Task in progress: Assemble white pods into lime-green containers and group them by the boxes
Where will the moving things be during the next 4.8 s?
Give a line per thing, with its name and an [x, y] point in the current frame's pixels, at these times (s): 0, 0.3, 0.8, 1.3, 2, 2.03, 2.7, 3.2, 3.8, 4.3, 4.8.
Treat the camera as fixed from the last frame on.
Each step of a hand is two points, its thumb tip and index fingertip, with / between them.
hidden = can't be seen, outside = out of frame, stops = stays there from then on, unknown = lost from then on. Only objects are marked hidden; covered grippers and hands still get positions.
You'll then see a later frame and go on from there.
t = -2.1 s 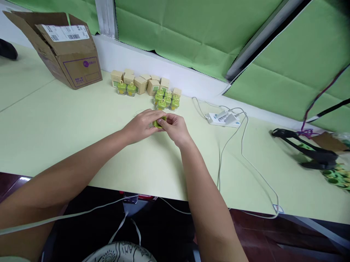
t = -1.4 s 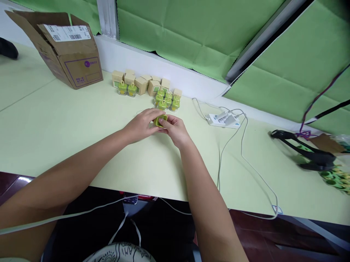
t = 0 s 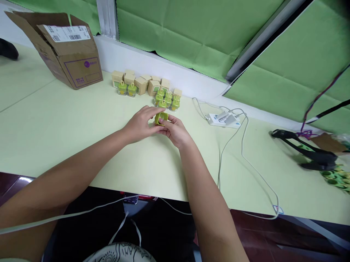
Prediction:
lime-green lid with yellow loop: [161, 119] [160, 117] [154, 110] [153, 112] [154, 116] [154, 116] [153, 117] [153, 118] [154, 117] [155, 116] [157, 114]
white pod: hidden hidden [156, 125] [165, 115] [161, 115] stops
left hand: [161, 127]/[166, 112] [161, 125]/[163, 111] [155, 118]/[155, 104] [154, 119]/[155, 107] [152, 120]/[158, 111] [152, 120]/[158, 111] [151, 120]/[158, 112] [153, 122]/[158, 114] [155, 122]/[159, 113] [156, 122]/[161, 110] [162, 115]/[158, 108]
right hand: [157, 119]/[159, 118] [160, 114]/[160, 118] [152, 128]/[151, 123] [168, 109]/[167, 110] [161, 115]/[162, 111] [160, 115]/[162, 111] [157, 117]/[159, 112] [155, 119]/[155, 113] [157, 118]/[156, 112] [163, 112]/[162, 112] [163, 113]/[165, 114]

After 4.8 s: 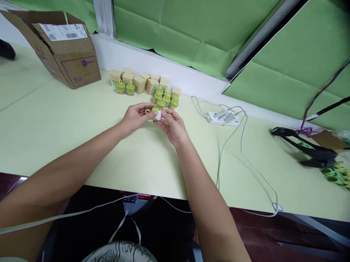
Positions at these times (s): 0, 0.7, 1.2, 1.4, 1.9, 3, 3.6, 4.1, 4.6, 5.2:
left hand: [160, 114]/[156, 107] [161, 119]/[156, 108] [159, 114]/[155, 106] [158, 113]/[154, 106] [158, 113]/[155, 106] [153, 106]/[153, 105] [155, 107]/[153, 105] [160, 112]/[155, 107] [161, 113]/[155, 109] [158, 112]/[152, 114]
right hand: [161, 111]/[164, 113] [160, 112]/[163, 113] [159, 110]/[161, 111] [158, 110]/[160, 111] [159, 110]/[159, 109] [159, 111]/[162, 108] [159, 111]/[161, 110] [159, 115]/[155, 110] [150, 120]/[154, 106] [152, 120]/[155, 109]

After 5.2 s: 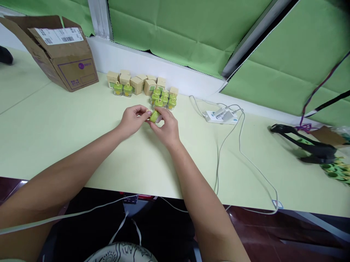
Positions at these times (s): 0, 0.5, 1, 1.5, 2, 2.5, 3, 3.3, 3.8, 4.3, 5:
lime-green lid with yellow loop: [154, 116] [155, 120] [159, 114] [153, 114] [154, 114] [154, 112] [149, 115] [149, 115] [148, 118] [133, 109] [115, 92]
clear plastic container base: hidden hidden [138, 114] [147, 122] [148, 120] [148, 119] [146, 120] [145, 120] [146, 122] [133, 115] [116, 99]
left hand: [154, 113]/[149, 115] [153, 115]/[150, 116] [141, 118]/[138, 104] [151, 130]/[153, 116] [151, 123]/[152, 112] [152, 121]/[153, 111] [151, 121]/[154, 109] [151, 122]/[155, 110] [152, 124]/[153, 114] [133, 113]/[137, 107] [119, 95]/[114, 92]
right hand: [149, 121]/[152, 109] [149, 123]/[150, 115] [153, 114]/[160, 112] [149, 116]/[157, 112] [151, 113]/[160, 114] [151, 112]/[159, 114] [153, 110]/[157, 119] [153, 110]/[158, 115] [149, 118]/[153, 119] [150, 121]/[150, 121] [150, 121]/[150, 121]

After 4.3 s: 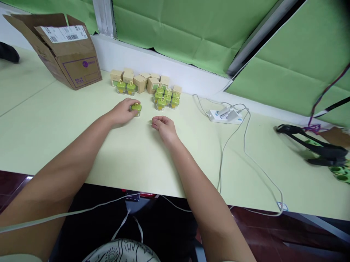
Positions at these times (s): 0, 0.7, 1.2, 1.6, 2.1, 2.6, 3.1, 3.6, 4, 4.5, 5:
lime-green lid with yellow loop: [136, 108] [118, 91] stops
clear plastic container base: [136, 114] [119, 97] stops
lime-green lid: [161, 102] [161, 102] [161, 102] [161, 102] [157, 113] [153, 116] [166, 113] [161, 112] stops
clear plastic container base: [160, 108] [160, 108] [160, 108] [160, 108] [156, 119] [151, 119] hidden hidden hidden hidden hidden
left hand: [136, 112]/[140, 105] [122, 94]/[117, 91] [125, 93]/[117, 86] [152, 121]/[151, 123] [151, 119]/[151, 109] [156, 123]/[155, 117] [149, 111]/[148, 100] [156, 113]/[156, 107] [156, 116]/[160, 110] stops
right hand: [153, 120]/[153, 120] [153, 120]/[153, 120] [156, 118]/[157, 118] [160, 111]/[167, 105] [160, 109]/[160, 112] [159, 110]/[159, 115] [168, 110]/[169, 112] [162, 108]/[163, 108] [163, 107]/[160, 107] [157, 107]/[157, 106] [156, 108]/[157, 107]

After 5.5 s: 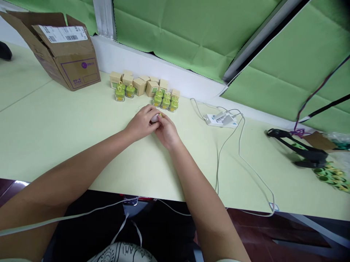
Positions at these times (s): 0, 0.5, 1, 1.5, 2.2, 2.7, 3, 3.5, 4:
lime-green lid: [160, 115] [161, 116] [161, 118] [162, 119] [165, 122] [163, 123] [162, 123] [162, 122] [162, 115]
white pod: [155, 118] [153, 119] [156, 118] [155, 110] [151, 122] stops
left hand: [156, 121]/[162, 116] [156, 120]/[160, 117] [158, 121]/[162, 116] [155, 113]/[154, 107] [153, 125]/[151, 123] [153, 123]/[149, 121] [153, 124]/[150, 122] [154, 121]/[151, 113] [160, 121]/[164, 114]
right hand: [156, 112]/[156, 112] [155, 112]/[155, 114] [159, 112]/[158, 111] [162, 112]/[161, 111] [163, 116]/[165, 113] [160, 117]/[163, 114] [160, 117]/[162, 115] [160, 115]/[163, 114] [159, 110]/[161, 108]

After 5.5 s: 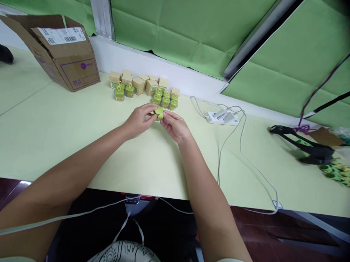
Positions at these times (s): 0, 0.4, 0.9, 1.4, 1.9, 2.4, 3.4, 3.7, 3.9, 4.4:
lime-green lid: [159, 114] [157, 114] [166, 116] [162, 123] [160, 129] stops
small yellow loop: [153, 113] [151, 113] [151, 112] [147, 115] [153, 122] [155, 114] hidden hidden hidden [140, 116]
left hand: [155, 116]/[161, 114] [154, 116]/[157, 116] [154, 113]/[154, 114] [149, 115]/[148, 115] [151, 124]/[150, 125] [156, 114]/[153, 115] [156, 120]/[157, 122] [152, 116]/[156, 115] [143, 106]/[145, 106] [127, 105]/[132, 107]
right hand: [160, 113]/[164, 112] [159, 110]/[161, 113] [166, 108]/[167, 108] unknown

